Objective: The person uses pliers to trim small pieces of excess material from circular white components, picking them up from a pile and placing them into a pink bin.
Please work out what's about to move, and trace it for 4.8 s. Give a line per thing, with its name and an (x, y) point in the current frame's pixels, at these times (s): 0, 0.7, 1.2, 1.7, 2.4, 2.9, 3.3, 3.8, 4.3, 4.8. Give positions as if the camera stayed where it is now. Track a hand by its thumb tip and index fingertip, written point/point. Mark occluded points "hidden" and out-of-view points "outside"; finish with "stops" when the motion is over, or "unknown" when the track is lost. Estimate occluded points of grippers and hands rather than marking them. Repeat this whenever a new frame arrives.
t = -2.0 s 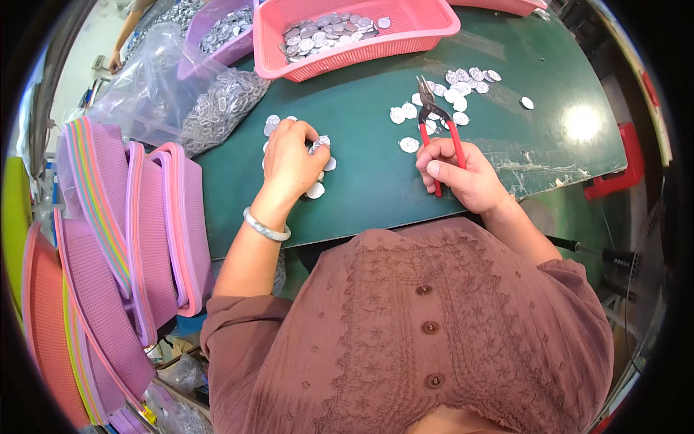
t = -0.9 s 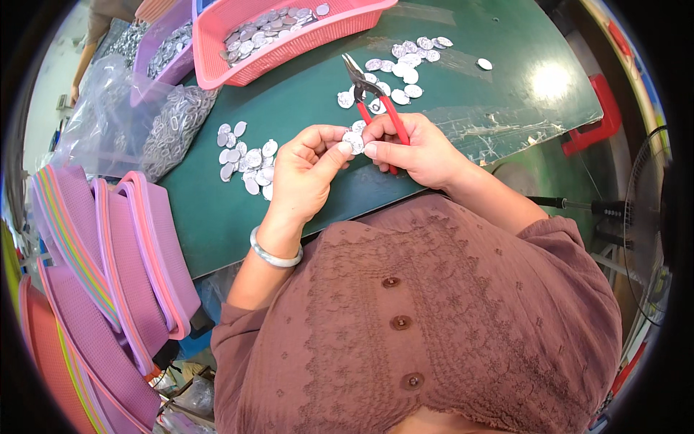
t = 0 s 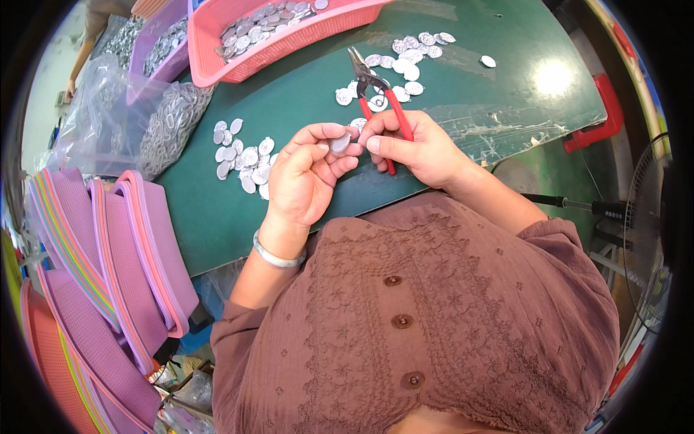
red-handled pliers: (371, 84) (369, 84) (368, 84) (361, 86) (339, 130) (329, 139) (331, 141) (333, 142) (333, 129) (337, 127)
white oval medallion: (339, 142) hidden hidden (320, 171) hidden hidden hidden hidden hidden (267, 164)
white oval medallion: hidden (257, 151) (281, 132) (332, 139) (296, 134) (275, 135) (279, 138) (280, 139) (274, 135) (269, 144)
left hand: (323, 142)/(338, 125) (266, 147)/(258, 140) (279, 134)/(285, 118) (324, 135)/(324, 131) (299, 134)/(301, 134) (279, 133)/(281, 127) (283, 137)/(285, 130) (284, 136)/(286, 130) (276, 133)/(278, 126) (249, 134)/(276, 116)
right hand: (370, 143)/(364, 145) (373, 142)/(366, 146) (373, 142)/(366, 146) (365, 150)/(361, 150) (356, 167)/(364, 164) (350, 177)/(359, 166) (352, 171)/(365, 167) stops

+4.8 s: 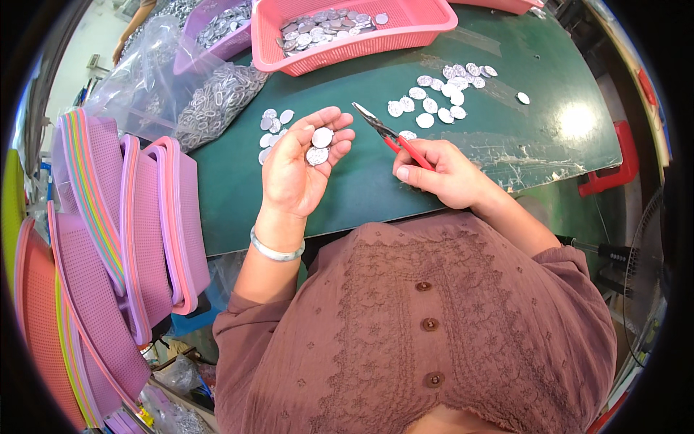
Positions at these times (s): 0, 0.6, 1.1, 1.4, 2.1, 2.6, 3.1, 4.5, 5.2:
red-handled pliers: (388, 135) (388, 123) (392, 120) (392, 120) (391, 123) (392, 122) (378, 149) (376, 145) (378, 141)
white oval medallion: (317, 156) (284, 77) hidden hidden hidden hidden hidden hidden hidden
white oval medallion: (322, 138) (285, 63) hidden hidden hidden hidden hidden hidden hidden
white oval medallion: (323, 155) (323, 155) (323, 155) (329, 149) (342, 136) (337, 146) (325, 144) hidden (307, 136)
white oval medallion: (286, 116) (286, 116) (286, 116) (286, 116) (286, 116) (286, 116) (286, 116) (286, 116) (316, 107)
left hand: (306, 124)/(333, 113) (262, 40)/(297, 35) (321, 144)/(320, 131) (327, 154)/(323, 149) (340, 142)/(336, 129) (341, 147)/(332, 142) (328, 138)/(334, 131) (279, 109)/(277, 113) (309, 113)/(315, 111)

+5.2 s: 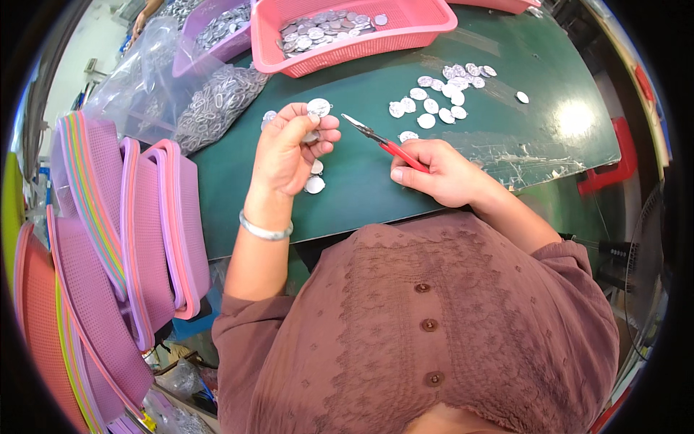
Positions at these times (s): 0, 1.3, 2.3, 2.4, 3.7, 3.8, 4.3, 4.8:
white oval medallion: (319, 107) (334, 128) (334, 132) (334, 132) hidden hidden hidden hidden
white oval medallion: (267, 125) (267, 125) (267, 125) (267, 125) (267, 125) (265, 125) (280, 127) (327, 63)
left hand: (312, 114)/(317, 111) (337, 123)/(329, 130) (338, 129)/(344, 126) (338, 129)/(345, 126) (262, 111)/(262, 116) (267, 124)/(260, 121) (274, 122)/(274, 124) (315, 61)/(311, 66)

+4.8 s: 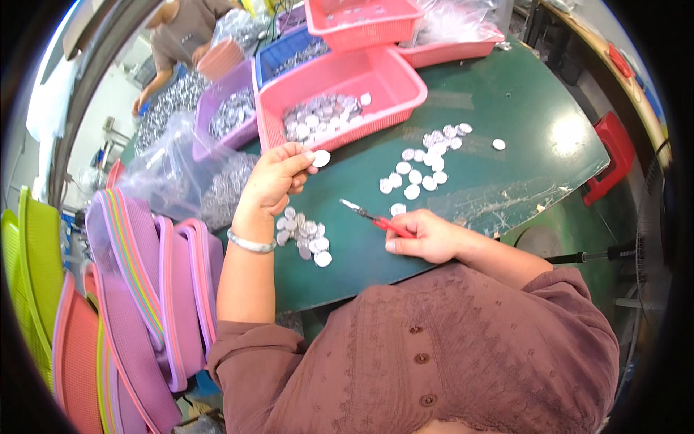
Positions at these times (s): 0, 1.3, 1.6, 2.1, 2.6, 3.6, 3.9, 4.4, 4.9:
red-handled pliers: (374, 219) (383, 200) (382, 201) (376, 213) (374, 223) (373, 225) (375, 216) (373, 224) (372, 225)
white oval medallion: (290, 213) (290, 213) (282, 205) (320, 217) (326, 225) (329, 230) stops
left hand: (312, 154)/(310, 158) (274, 182)/(269, 166) (282, 205)/(275, 198) (329, 209)/(332, 203) (339, 216)/(339, 209) (341, 220)/(341, 213) (337, 216)/(339, 210) (341, 221)/(340, 214) unknown
right hand: (389, 249)/(393, 245) (398, 238)/(402, 240) (398, 238)/(401, 240) (394, 245)/(401, 244) (392, 251)/(402, 248) stops

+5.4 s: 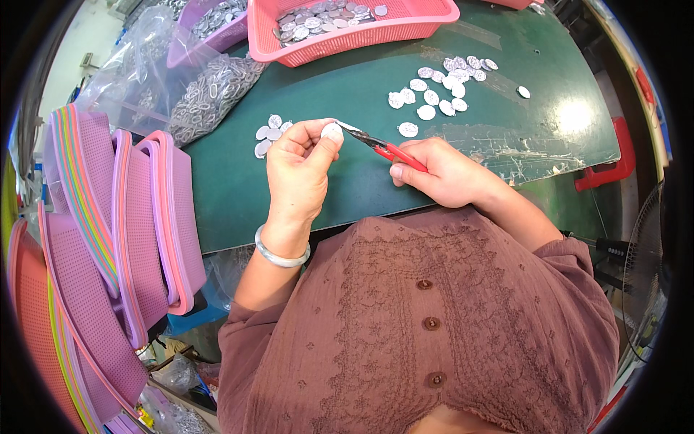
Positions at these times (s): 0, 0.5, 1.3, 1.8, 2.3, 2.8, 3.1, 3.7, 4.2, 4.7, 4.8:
red-handled pliers: (375, 143) (382, 123) (382, 129) (381, 128) (382, 129) (380, 133) (378, 137) stops
white oval medallion: (332, 133) (326, 128) (323, 125) (305, 153) hidden hidden hidden hidden hidden hidden hidden
white oval medallion: (274, 122) (274, 122) (274, 122) (274, 122) (276, 119) (303, 107) (328, 119) (330, 124) stops
left hand: (338, 132)/(337, 123) (328, 127)/(328, 117) (292, 126)/(318, 116) (251, 119)/(305, 118) (274, 122)/(261, 119) (305, 109)/(300, 98) (330, 124)/(328, 110) (335, 125)/(333, 119) (336, 124)/(337, 134) (335, 124)/(340, 129) (334, 124)/(341, 129)

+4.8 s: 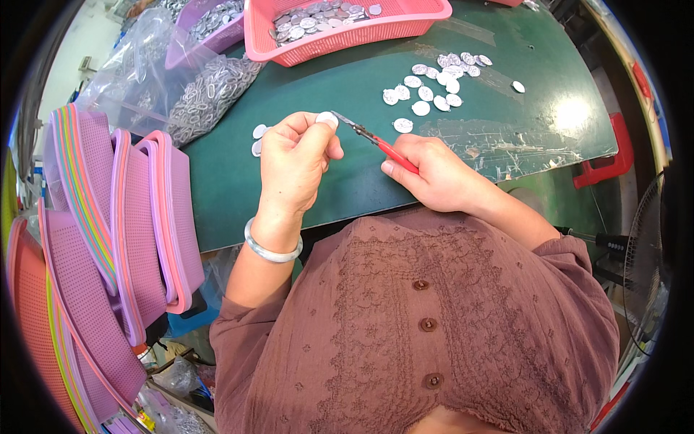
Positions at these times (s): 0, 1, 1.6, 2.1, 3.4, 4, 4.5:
red-handled pliers: (371, 136) (371, 135) (371, 136) (369, 132) (371, 136) (370, 132) (375, 121)
left hand: (329, 120)/(336, 125) (326, 120)/(335, 121) (325, 122)/(335, 121) (323, 119)/(332, 114) (328, 119)/(336, 118) (328, 119)/(337, 113) (324, 115)/(328, 112)

